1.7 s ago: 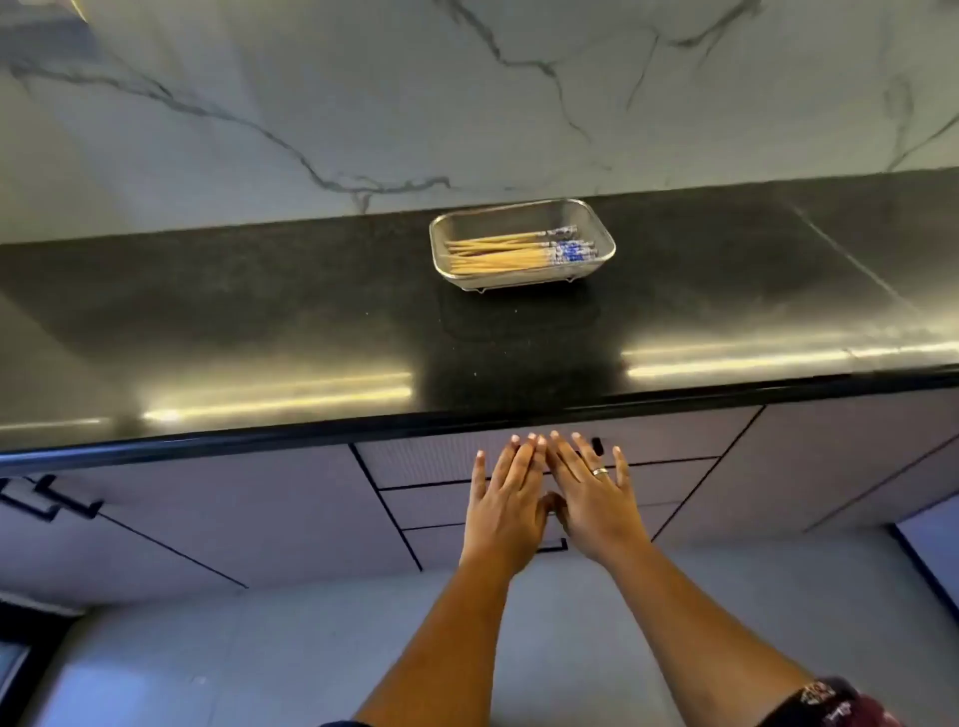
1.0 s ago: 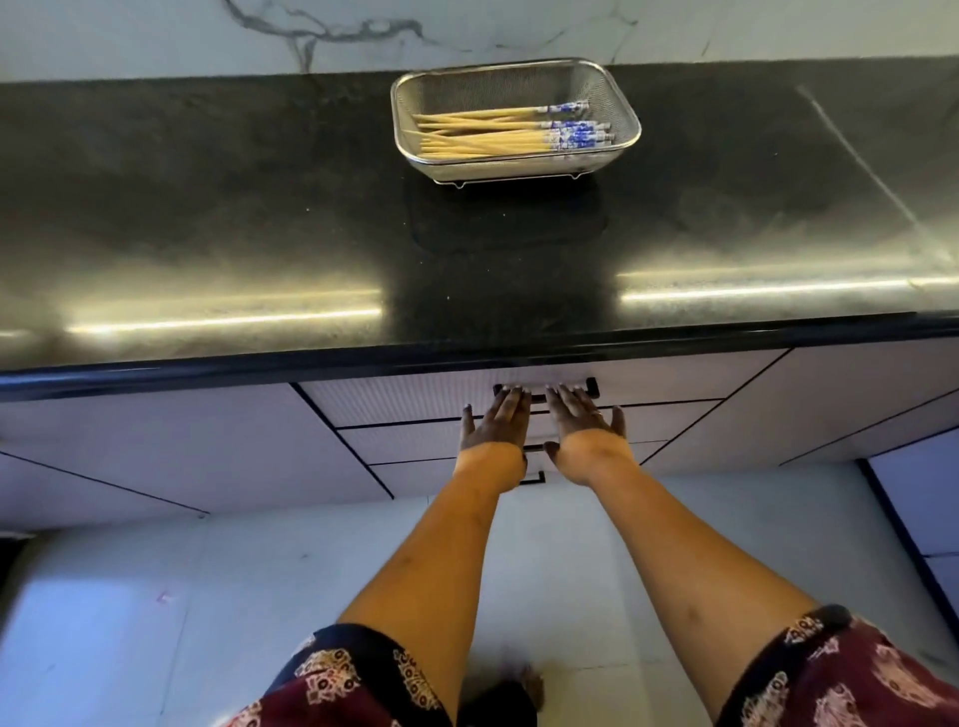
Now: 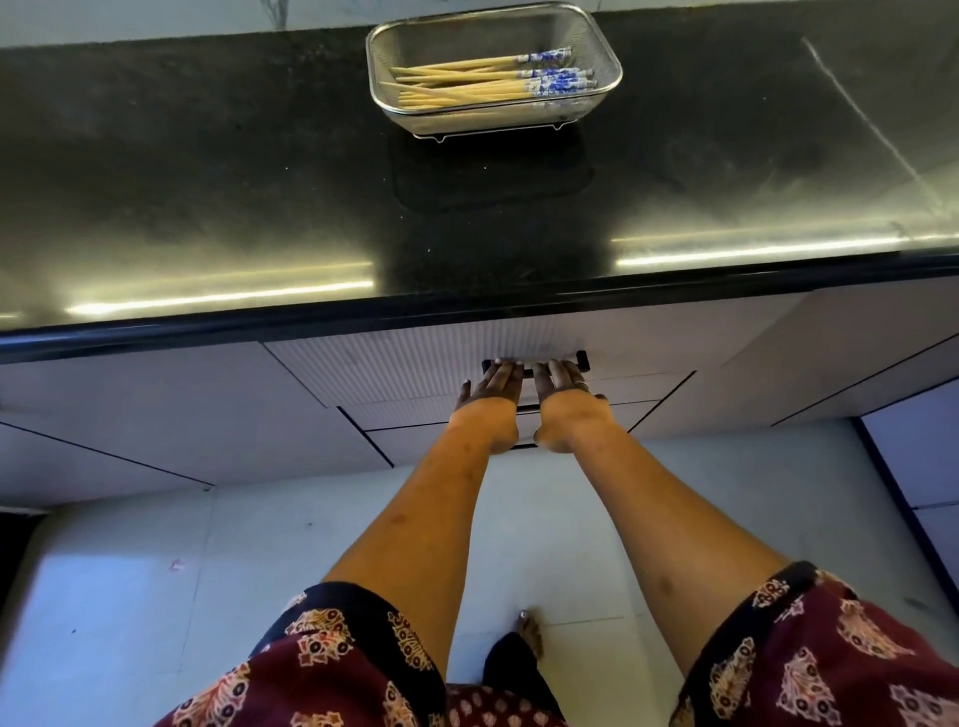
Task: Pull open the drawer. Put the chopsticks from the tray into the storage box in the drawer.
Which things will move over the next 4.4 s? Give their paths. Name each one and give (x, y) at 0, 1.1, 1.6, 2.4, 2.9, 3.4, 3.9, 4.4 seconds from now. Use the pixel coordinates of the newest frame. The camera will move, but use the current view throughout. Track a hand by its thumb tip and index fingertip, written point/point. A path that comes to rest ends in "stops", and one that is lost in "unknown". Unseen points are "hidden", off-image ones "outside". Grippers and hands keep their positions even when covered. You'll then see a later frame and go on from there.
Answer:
wide drawer with ribbed front: (532, 360) (547, 441) (551, 486) (556, 518) (557, 520) (582, 480) stops
left hand: (498, 425)/(517, 358) (497, 624)/(550, 553) outside/(565, 660) outside outside outside outside outside
right hand: (542, 431)/(540, 360) (580, 671)/(582, 556) outside/(602, 661) outside outside outside outside outside

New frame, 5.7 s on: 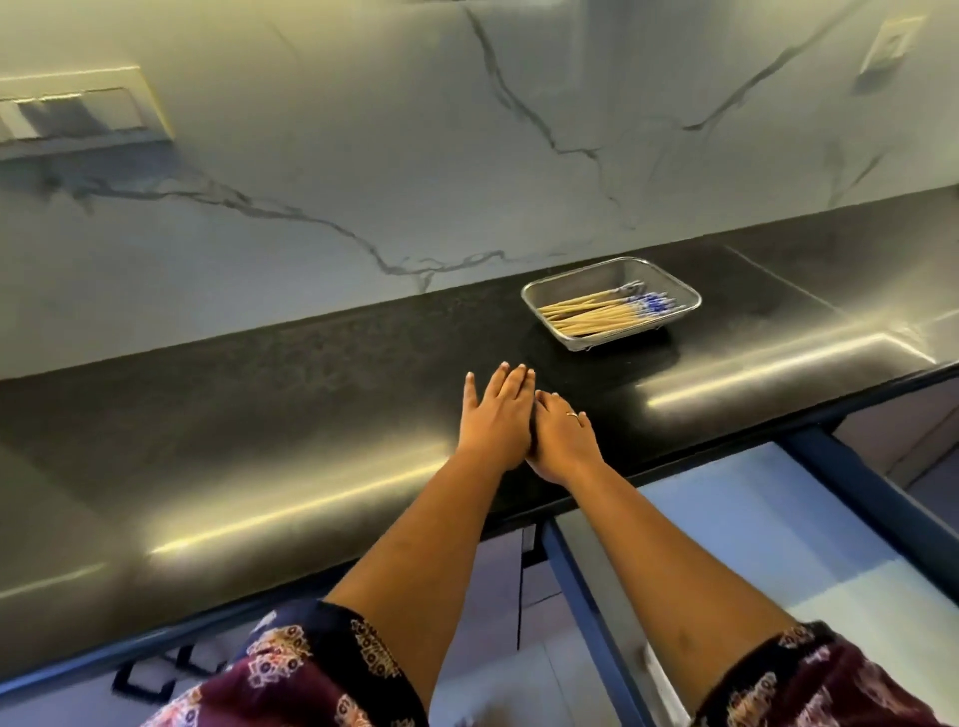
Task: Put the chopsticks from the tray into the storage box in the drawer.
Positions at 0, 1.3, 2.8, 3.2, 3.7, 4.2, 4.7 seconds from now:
bunch of blue-patterned wooden chopsticks: hidden hidden (595, 287) (590, 279) (565, 308) (555, 300) (586, 289)
left hand: (525, 417)/(530, 365) (571, 330)/(565, 342) (554, 323)/(555, 301) (591, 276)/(607, 287) (572, 308)/(583, 310) (565, 302)/(574, 298) (588, 279)/(605, 280)
right hand: (516, 442)/(527, 391) (600, 322)/(595, 315) (594, 287)/(591, 288) (600, 239)/(594, 241) (596, 371)/(586, 366) (597, 277)/(596, 273) (599, 237)/(602, 238)

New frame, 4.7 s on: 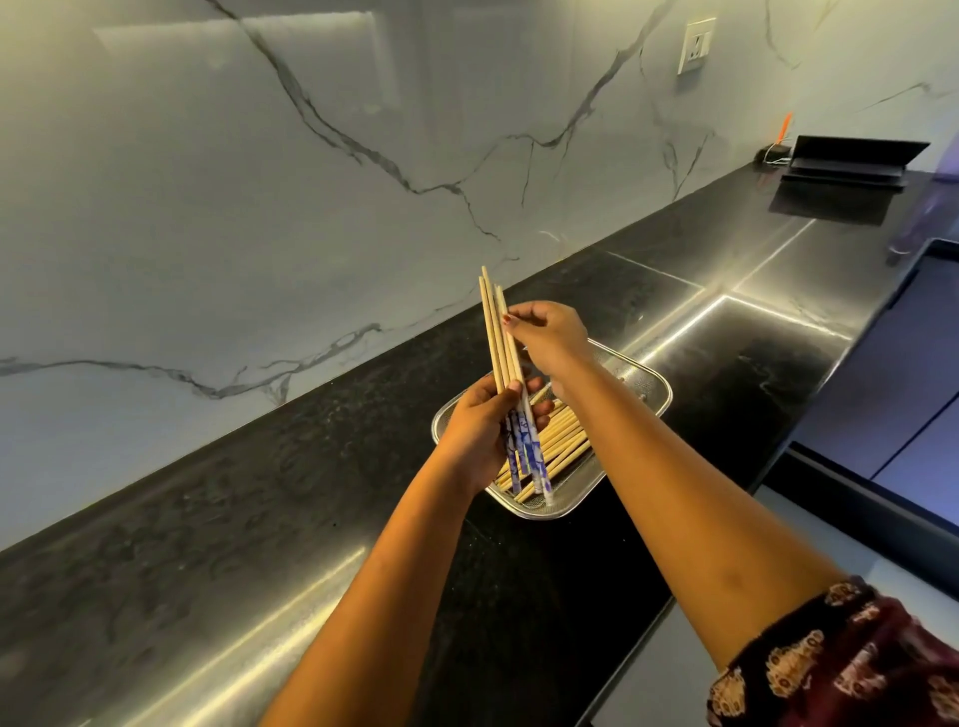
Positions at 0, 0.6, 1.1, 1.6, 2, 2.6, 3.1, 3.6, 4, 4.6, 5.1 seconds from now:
bunch of blue-patterned wooden chopsticks: (512, 390) (473, 370) (474, 362) (519, 396) (656, 519) (790, 726) outside outside outside outside outside
left hand: (516, 383)/(537, 375) (490, 371)/(493, 357) (506, 378)/(509, 367) (563, 422)/(572, 410) (749, 598)/(748, 567) outside outside outside outside outside outside
right hand: (508, 315)/(509, 312) (573, 386)/(515, 393) (608, 391)/(539, 388) (600, 388)/(565, 397) (692, 545)/(670, 537) outside outside outside outside outside outside

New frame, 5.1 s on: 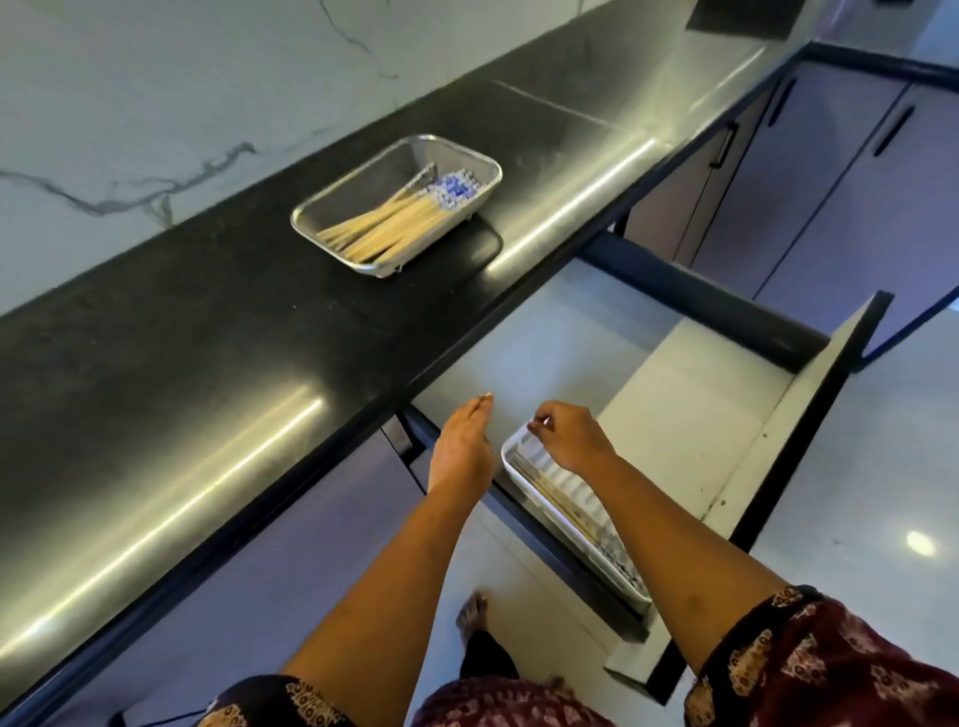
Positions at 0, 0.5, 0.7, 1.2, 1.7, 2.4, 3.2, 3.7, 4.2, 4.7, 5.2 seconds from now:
bunch of blue-patterned wooden chopsticks: hidden hidden hidden hidden (397, 201) (397, 181) (370, 147) (323, 155) (323, 150) (326, 147) (298, 142)
left hand: (472, 430)/(483, 389) (355, 267)/(354, 243) (334, 237)/(340, 215) (367, 215)/(382, 208) (368, 212)/(385, 205) (388, 196)/(388, 182) (335, 139)/(347, 147) (273, 121)/(295, 116) (294, 113)/(310, 109) (303, 112)/(320, 109) (309, 122)/(324, 116)
right hand: (531, 424)/(536, 425) (407, 262)/(409, 269) (396, 217)/(395, 219) (403, 199)/(452, 180) (407, 212)/(458, 193) (399, 181)/(416, 175) (383, 134)/(377, 136) (438, 149)/(441, 159) (426, 152)/(403, 169) (423, 155)/(392, 170) (394, 156)/(372, 163)

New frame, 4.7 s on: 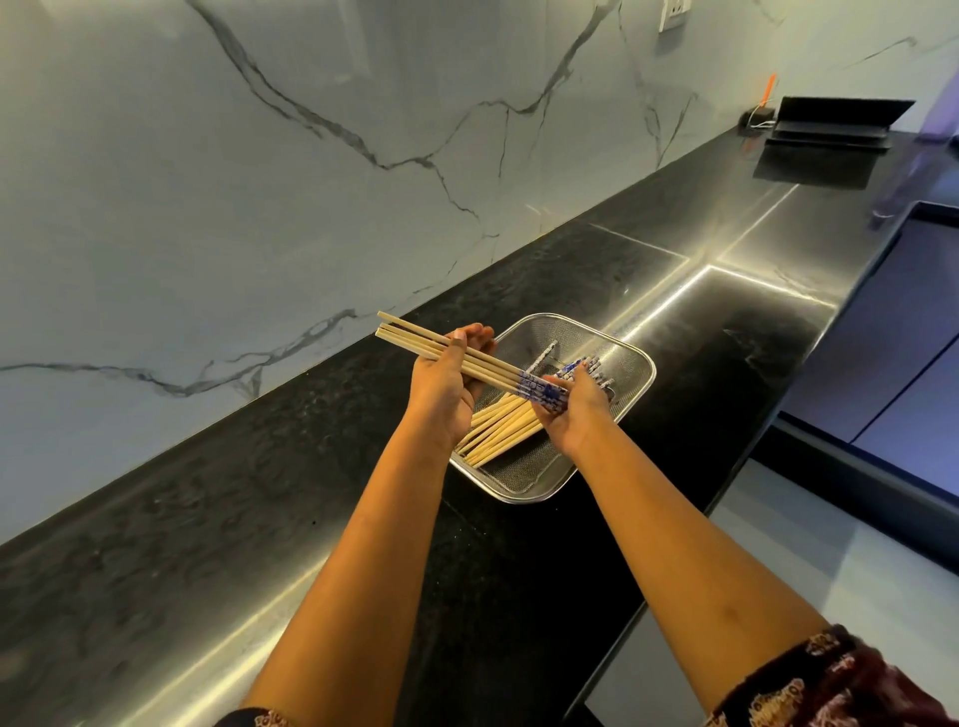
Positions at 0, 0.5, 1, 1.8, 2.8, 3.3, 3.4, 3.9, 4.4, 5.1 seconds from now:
bunch of blue-patterned wooden chopsticks: (474, 363) (444, 358) (484, 368) (703, 510) (765, 724) outside outside outside outside outside
left hand: (460, 334)/(481, 332) (462, 342)/(482, 337) (502, 348)/(523, 341) (764, 508)/(786, 504) (802, 710)/(839, 723) (710, 706)/(693, 673) (707, 720)/(693, 677) outside/(699, 722) outside/(699, 709) outside/(704, 710)
right hand: (575, 366)/(540, 382) (545, 368)/(523, 379) (622, 352)/(567, 367) (905, 533)/(826, 538) outside outside outside outside outside outside

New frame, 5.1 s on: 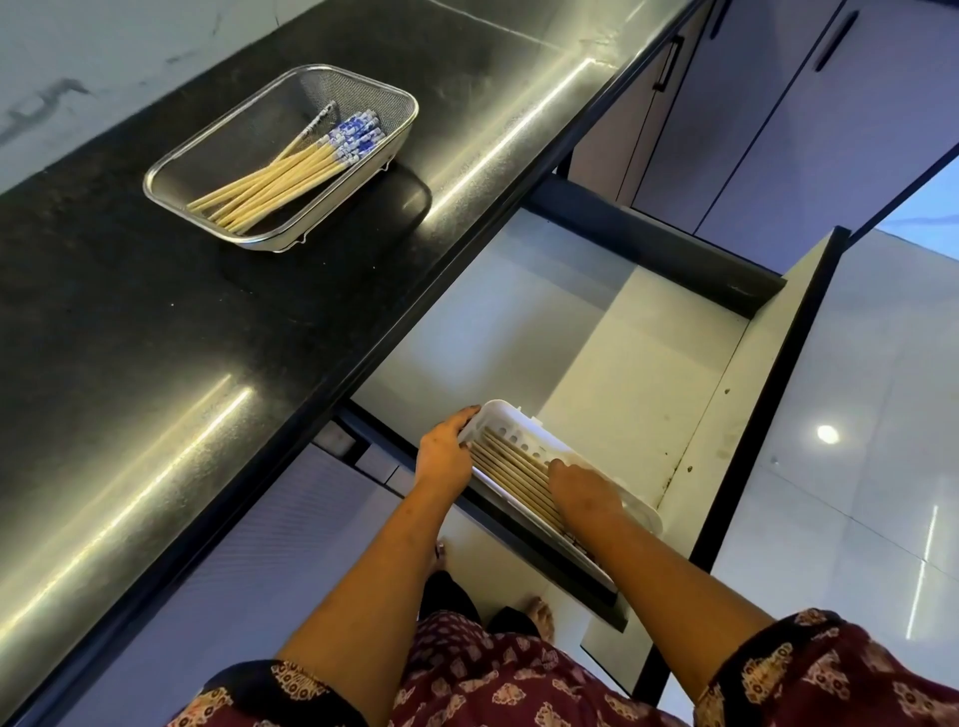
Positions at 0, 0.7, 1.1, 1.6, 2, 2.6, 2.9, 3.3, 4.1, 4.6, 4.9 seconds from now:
bunch of blue-patterned wooden chopsticks: (292, 174) (292, 174) (292, 174) (292, 174) (292, 174) (291, 164) (289, 166) (292, 170) (297, 165) (282, 147) (283, 133)
left hand: (466, 439)/(474, 408) (469, 437)/(475, 407) (465, 451)/(468, 413) (372, 289)/(374, 263) (237, 206)/(243, 167) (245, 207)/(271, 191) (254, 201)/(275, 192) (258, 195)/(280, 193) (263, 179)/(275, 175) (253, 131)/(268, 137) (254, 156)/(279, 169)
right hand: (559, 478)/(554, 470) (524, 497)/(517, 496) (520, 484)/(522, 497) (404, 329)/(397, 347) (280, 184)/(267, 188) (283, 180)/(304, 181) (276, 191)/(298, 192) (300, 200)/(286, 189) (288, 188)/(302, 184) (262, 154)/(280, 152) (270, 141)/(279, 138)

